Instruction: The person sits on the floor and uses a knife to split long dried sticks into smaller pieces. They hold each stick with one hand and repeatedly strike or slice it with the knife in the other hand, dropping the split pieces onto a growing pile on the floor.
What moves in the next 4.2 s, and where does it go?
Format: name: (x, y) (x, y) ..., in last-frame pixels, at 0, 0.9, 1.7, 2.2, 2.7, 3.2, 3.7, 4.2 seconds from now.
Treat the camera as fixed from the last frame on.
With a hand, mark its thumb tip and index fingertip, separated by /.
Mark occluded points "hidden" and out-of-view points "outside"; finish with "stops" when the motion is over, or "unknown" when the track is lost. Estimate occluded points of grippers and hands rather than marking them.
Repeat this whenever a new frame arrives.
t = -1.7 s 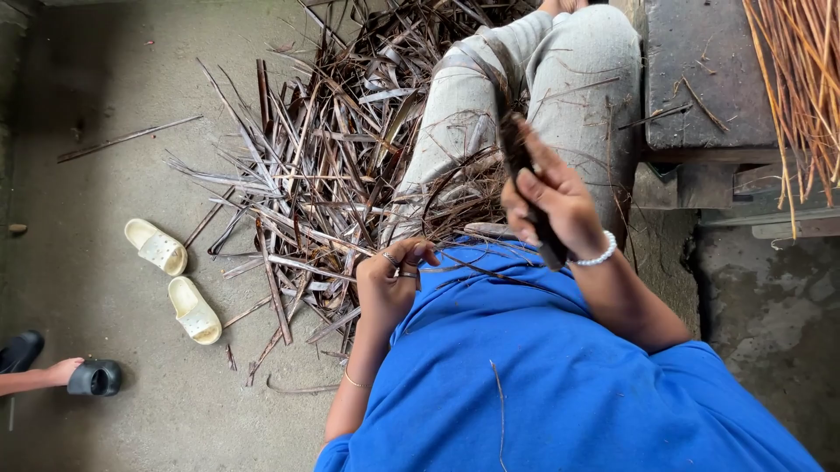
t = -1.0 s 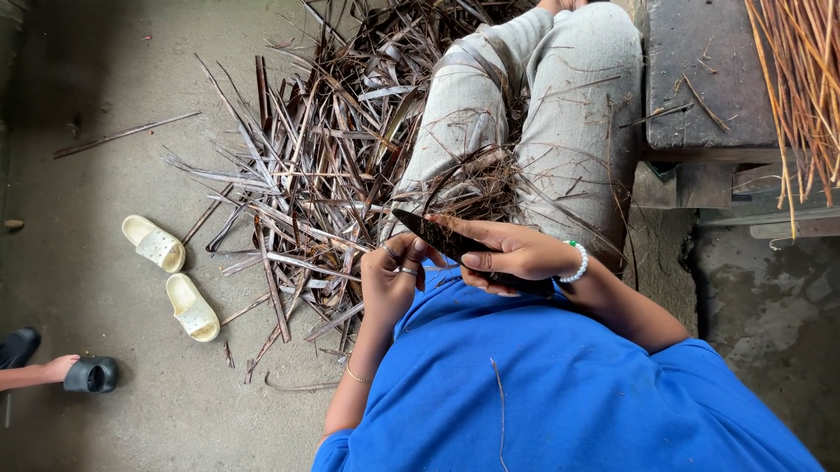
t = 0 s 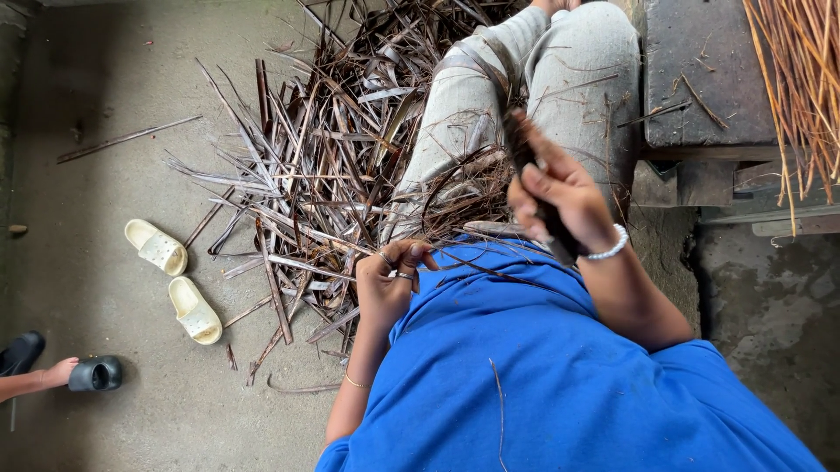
dark-bladed knife: (532, 181) (474, 243) (580, 159) (601, 147) (476, 226) stops
thin dried palm leaf rib: (459, 265) (447, 258) hidden hidden (375, 222) (382, 198) (438, 224) (439, 227)
left hand: (416, 246)/(428, 250) (429, 245)/(430, 240) (378, 239)/(379, 243) (234, 269)/(232, 264) (327, 243)/(323, 243) (397, 238)/(394, 213) (429, 237)/(434, 228) (424, 241)/(428, 231)
right hand: (532, 175)/(520, 118) (475, 251)/(438, 210) (586, 161)/(579, 95) (606, 157)/(603, 93) (476, 231)/(444, 183) (482, 217)/(454, 180) (480, 230)/(449, 186) (477, 229)/(445, 188)

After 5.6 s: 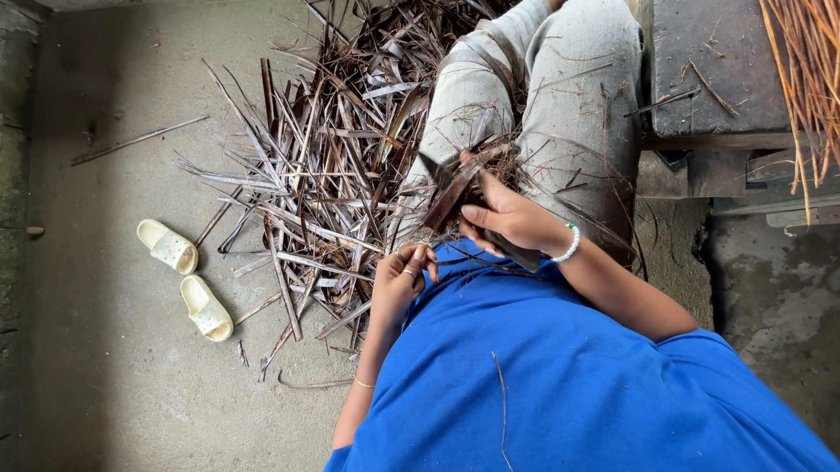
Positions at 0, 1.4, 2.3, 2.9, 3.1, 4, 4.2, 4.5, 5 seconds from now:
dark-bladed knife: (478, 212) (479, 202) (480, 223) (483, 211) (474, 241) (500, 193) (481, 230) (491, 204) (487, 209)
left hand: (424, 248)/(436, 258) (403, 244)/(417, 253) (422, 241)/(434, 253) (426, 244)/(438, 255) (426, 245)/(437, 254) (428, 250)/(435, 248) (426, 247)/(436, 250) (413, 255)/(429, 264) (418, 262)/(432, 273)
right hand: (465, 213)/(447, 174) (473, 202)/(454, 171) (472, 218)/(443, 185) (480, 208)/(455, 177) (467, 242)/(434, 213) (501, 190)/(478, 162) (475, 232)/(443, 195) (492, 206)/(465, 177) (488, 209)/(462, 175)

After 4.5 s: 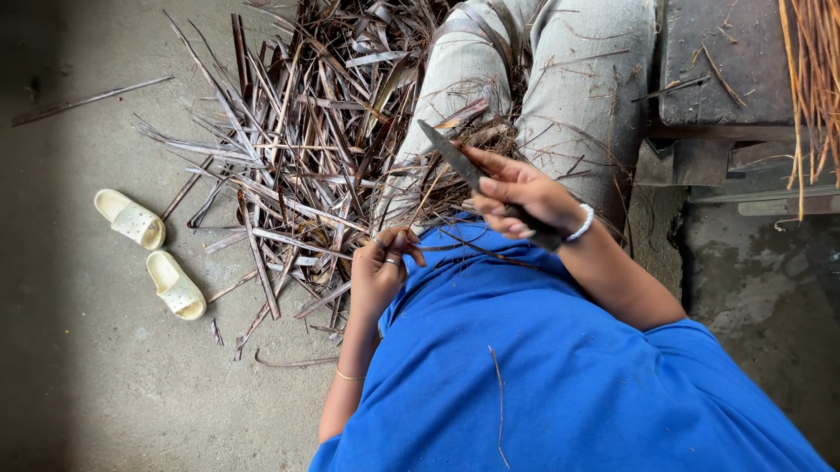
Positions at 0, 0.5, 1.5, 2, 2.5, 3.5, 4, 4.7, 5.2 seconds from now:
dark-bladed knife: (486, 184) (481, 188) (470, 200) (480, 183) (468, 198) (481, 195) (541, 149) (539, 143) (480, 197)
thin dried palm leaf rib: (420, 210) (421, 219) (415, 209) (417, 211) (412, 215) (423, 216) (430, 229) (413, 234) (417, 227)
left hand: (401, 235)/(417, 245) (405, 242)/(419, 253) (401, 237)/(405, 233) (401, 238)/(412, 242) (402, 238)/(413, 248) (408, 243)/(421, 254) (409, 258)/(421, 273) (397, 266)/(399, 276) (406, 260)/(402, 267)
right hand: (487, 186)/(459, 154) (482, 189)/(456, 151) (462, 201)/(438, 163) (474, 178)/(453, 145) (464, 201)/(436, 162) (478, 199)/(451, 150) (540, 120)/(526, 88) (537, 138)/(530, 82) (479, 198)/(453, 158)

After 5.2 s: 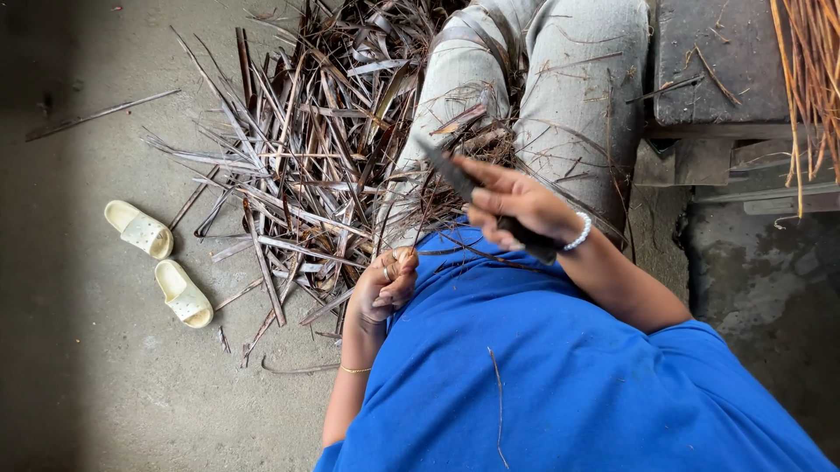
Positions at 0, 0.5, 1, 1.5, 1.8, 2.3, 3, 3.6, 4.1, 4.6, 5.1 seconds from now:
dark-bladed knife: (482, 198) (490, 193) (623, 127) outside outside outside outside outside (502, 203) (474, 225) (449, 257)
thin dried palm leaf rib: (420, 229) (442, 227) hidden hidden hidden hidden hidden hidden hidden hidden hidden
long dark dried palm leaf: hidden hidden hidden hidden hidden outside outside outside (408, 81) (337, 124) (478, 113)
left hand: (410, 263)/(406, 270) (423, 248)/(429, 245) (379, 231)/(351, 199) (389, 224)/(364, 188) (403, 215)/(382, 179) (408, 214)/(392, 178) (407, 216)/(396, 182) (417, 229)/(406, 194) (449, 228)/(454, 200) (427, 230)/(426, 217) (416, 245)/(427, 226)
right hand: (481, 199)/(454, 160) (483, 192)/(471, 182) (606, 133)/(599, 120) outside outside outside outside outside (478, 205)/(475, 200) (473, 233)/(452, 225) (447, 266)/(429, 219)

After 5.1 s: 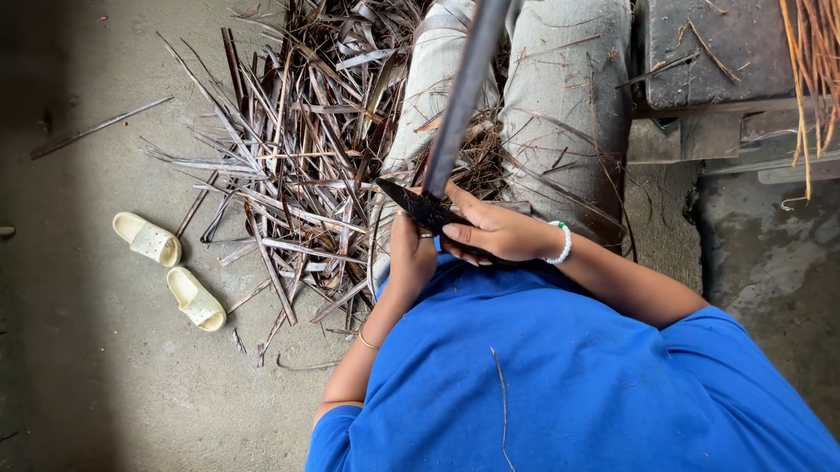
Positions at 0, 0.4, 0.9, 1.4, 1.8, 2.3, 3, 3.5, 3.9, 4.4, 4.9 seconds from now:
dark-bladed knife: (449, 223) (447, 228) (451, 247) (451, 251) (451, 237) (448, 240) (447, 236) (437, 225) (435, 223) (451, 209) (453, 181)
long dark dried palm leaf: (470, 72) (510, 93) (480, 88) (433, 81) (486, 88) (425, 92) (477, 85) (482, 84) (462, 80) (489, 79) (474, 80)
left hand: (417, 216)/(426, 196) (430, 224)/(435, 235) (432, 245)/(430, 242) (416, 249)/(405, 258) (431, 230)/(434, 249) (420, 246)/(404, 254) (418, 227)/(420, 241) (402, 218)/(402, 240) (404, 218)/(402, 243) (403, 232)/(400, 254) (385, 251)/(381, 265)
right hand: (447, 231)/(426, 186) (452, 230)/(416, 204) (456, 243)/(419, 230) (459, 247)/(427, 234) (456, 235)/(424, 223) (452, 240)/(421, 227) (452, 233)/(420, 218) (440, 224)/(415, 203) (439, 223)/(418, 197) (451, 211)/(420, 195) (449, 183)/(431, 155)

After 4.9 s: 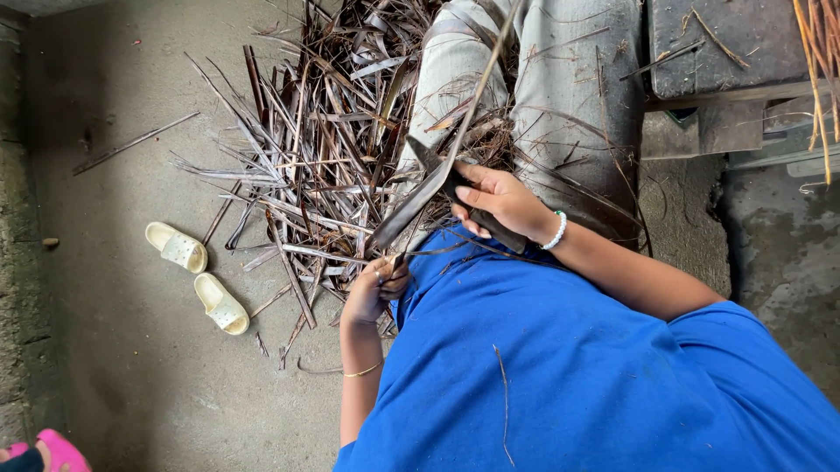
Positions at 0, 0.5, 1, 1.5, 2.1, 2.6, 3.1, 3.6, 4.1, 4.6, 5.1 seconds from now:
dark-bladed knife: (462, 191) (466, 187) (461, 191) (468, 186) (475, 171) (491, 152) (475, 171) (483, 174) (520, 130) (457, 217) (456, 225)
long dark dried palm leaf: (480, 92) (498, 99) (493, 86) (496, 106) (451, 149) (260, 261) (314, 77) (585, 79) (602, 77) (513, 56) (479, 45)
left hand: (398, 261)/(394, 275) (313, 239)/(307, 230) (424, 207)/(420, 194) (387, 226)/(389, 220) (321, 282)/(323, 280) (286, 348)/(274, 347) (316, 235)/(314, 229) (431, 217)/(431, 203) (424, 236)/(411, 216) (425, 223)/(432, 209) (430, 226)/(438, 211)
right hand: (458, 194)/(440, 166) (462, 188)/(443, 164) (459, 194)/(438, 164) (465, 186)/(447, 155) (474, 172)/(459, 143) (487, 154)/(482, 115) (477, 180)/(462, 133) (495, 189)/(470, 138) (531, 156)/(520, 85) (462, 224)/(429, 172) (458, 232)/(427, 185)

